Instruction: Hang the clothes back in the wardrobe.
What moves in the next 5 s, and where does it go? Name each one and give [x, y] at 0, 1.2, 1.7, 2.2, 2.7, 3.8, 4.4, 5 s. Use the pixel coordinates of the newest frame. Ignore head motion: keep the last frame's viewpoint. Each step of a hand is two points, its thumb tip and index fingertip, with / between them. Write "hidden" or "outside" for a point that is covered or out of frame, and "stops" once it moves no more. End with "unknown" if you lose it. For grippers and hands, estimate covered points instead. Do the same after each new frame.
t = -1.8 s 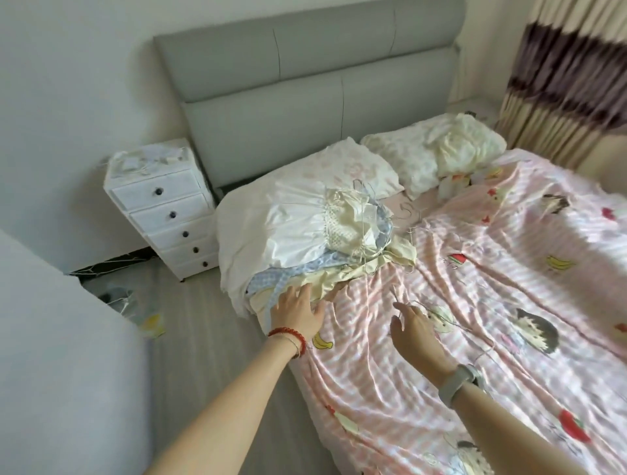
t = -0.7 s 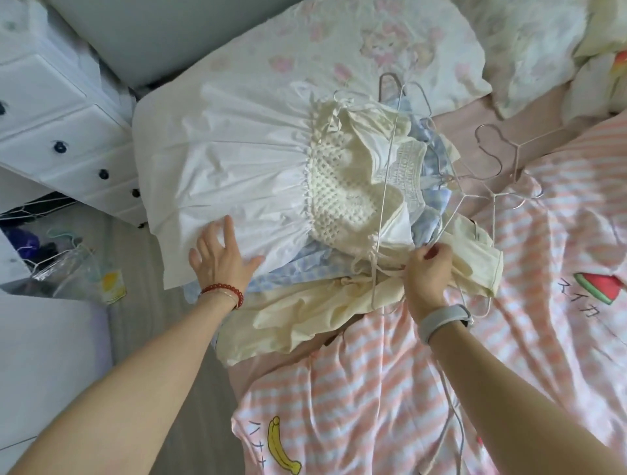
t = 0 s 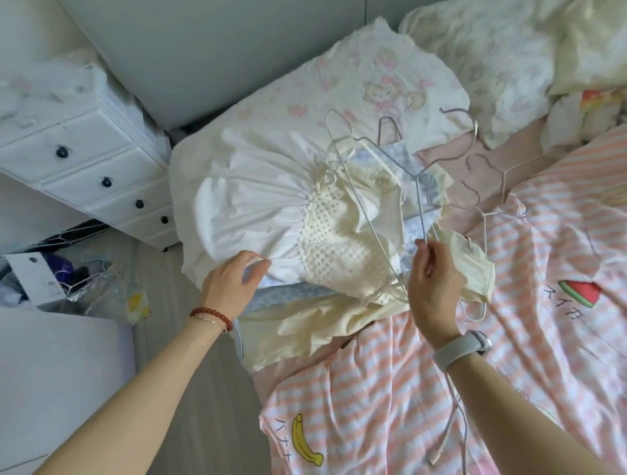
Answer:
white crochet-top dress on a hanger: [299, 220] outside [247, 429] [175, 402] [213, 351] [243, 293] [252, 292] [239, 291]
blue gingham dress on a hanger: [289, 292] [152, 392] [205, 329] [240, 311] [347, 275] hidden hidden hidden
left hand: [262, 257]/[258, 257] [251, 424]/[251, 405] [199, 375]/[219, 379] [87, 392]/[110, 381] [167, 255]/[202, 257] [144, 186]/[163, 179] [179, 180]/[197, 184] [164, 216]/[166, 215]
right hand: [424, 245]/[417, 246] outside/[291, 474] [328, 309]/[332, 285] [353, 284]/[337, 266] [476, 195]/[464, 192] [385, 296]/[361, 286] [343, 165]/[339, 162] [360, 247]/[356, 221]

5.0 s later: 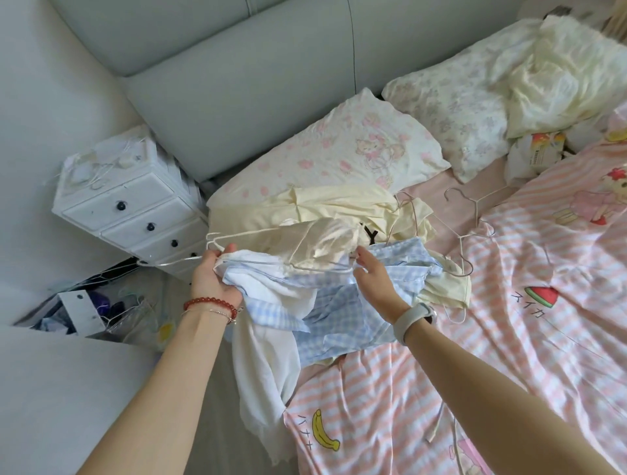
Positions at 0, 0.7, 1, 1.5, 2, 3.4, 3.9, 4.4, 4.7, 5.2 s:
white crochet-top dress on a hanger: [274, 294] [269, 296] [271, 310] [266, 311] [223, 360] outside hidden hidden hidden hidden
blue gingham dress on a hanger: [343, 309] [350, 296] [354, 306] [359, 304] [342, 314] stops
left hand: [223, 250]/[228, 249] [205, 254]/[229, 242] [213, 260]/[222, 252] [202, 257]/[207, 261] [131, 340]/[149, 340] unknown
right hand: [354, 265]/[351, 247] [338, 307]/[339, 280] [384, 292]/[378, 290] [412, 291]/[409, 271] [160, 467]/[181, 390] unknown

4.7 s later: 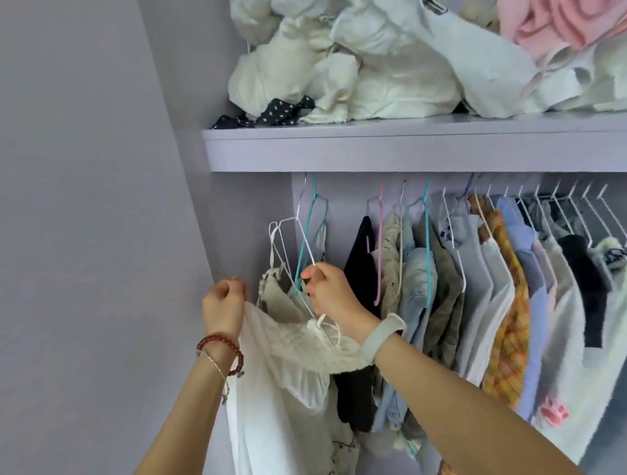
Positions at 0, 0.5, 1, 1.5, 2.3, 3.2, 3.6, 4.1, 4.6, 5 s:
white crochet-top dress on a hanger: [284, 367] [295, 369] [287, 337] [304, 305] [306, 346] [288, 347] stops
left hand: [235, 277]/[245, 290] [259, 264]/[267, 271] [250, 228]/[260, 234] [271, 182]/[276, 179] [298, 249]/[294, 248] [481, 361]/[485, 327] unknown
right hand: [316, 273]/[302, 277] [327, 290]/[313, 291] [312, 224]/[300, 221] [325, 225]/[316, 224] [308, 238]/[319, 218] [564, 429]/[571, 397] unknown

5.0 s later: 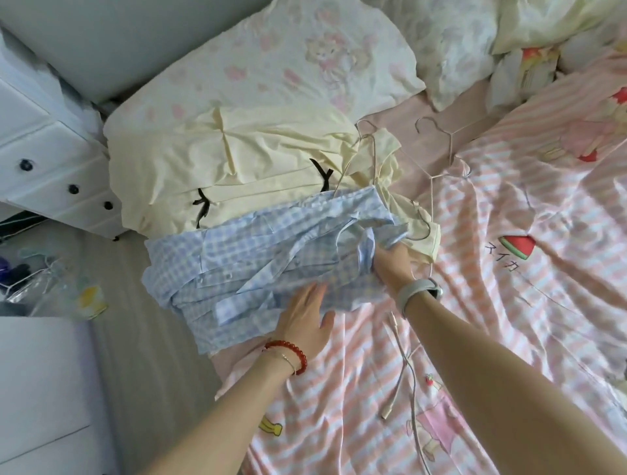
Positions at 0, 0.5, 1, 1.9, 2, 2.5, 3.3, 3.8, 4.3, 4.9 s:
blue gingham dress on a hanger: [279, 264] [274, 268] [278, 267] [245, 279] [210, 296] outside hidden hidden hidden hidden
left hand: [330, 307]/[322, 277] [362, 302]/[374, 265] [339, 306]/[342, 287] [151, 187]/[133, 129] [72, 191]/[77, 147] unknown
right hand: [364, 238]/[364, 253] [403, 241]/[386, 247] [406, 229]/[403, 233] [303, 21]/[283, 53] outside/[142, 25] unknown

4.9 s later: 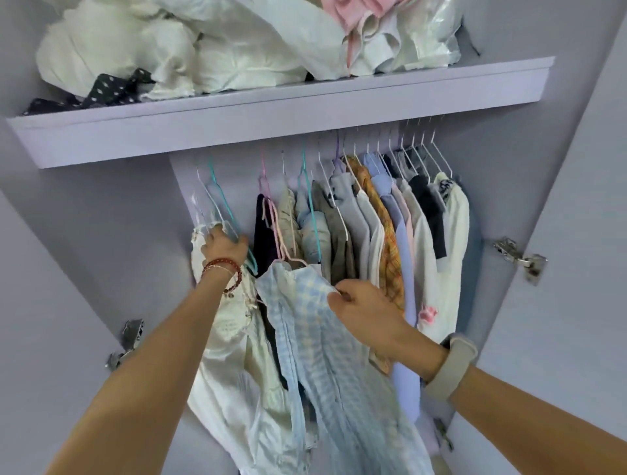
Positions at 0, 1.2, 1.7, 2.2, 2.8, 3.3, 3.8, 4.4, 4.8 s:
white crochet-top dress on a hanger: [235, 362] [212, 356] [217, 360] [203, 351] stops
blue gingham dress on a hanger: [333, 377] [256, 326] [256, 328] [245, 307] stops
teal hanger: [230, 220] [184, 207] [184, 208] [188, 224] stops
left hand: [244, 235]/[220, 226] [182, 243]/[181, 231] [173, 232]/[165, 222] [318, 270]/[317, 241] outside outside outside outside unknown
right hand: [329, 289]/[349, 306] [220, 206]/[224, 212] [203, 231]/[204, 230] [375, 270]/[374, 251] outside unknown

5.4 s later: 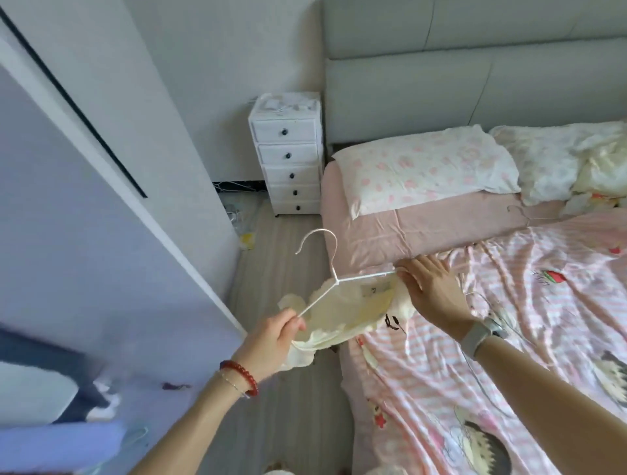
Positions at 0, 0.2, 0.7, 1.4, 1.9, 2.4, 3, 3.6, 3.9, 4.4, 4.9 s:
cream dress with black bows on a hanger: [343, 313] [269, 386] outside outside outside hidden hidden hidden hidden hidden hidden
left hand: [295, 318]/[302, 333] [202, 368]/[203, 385] outside unknown
right hand: [400, 271]/[398, 269] [320, 318]/[316, 309] outside outside unknown

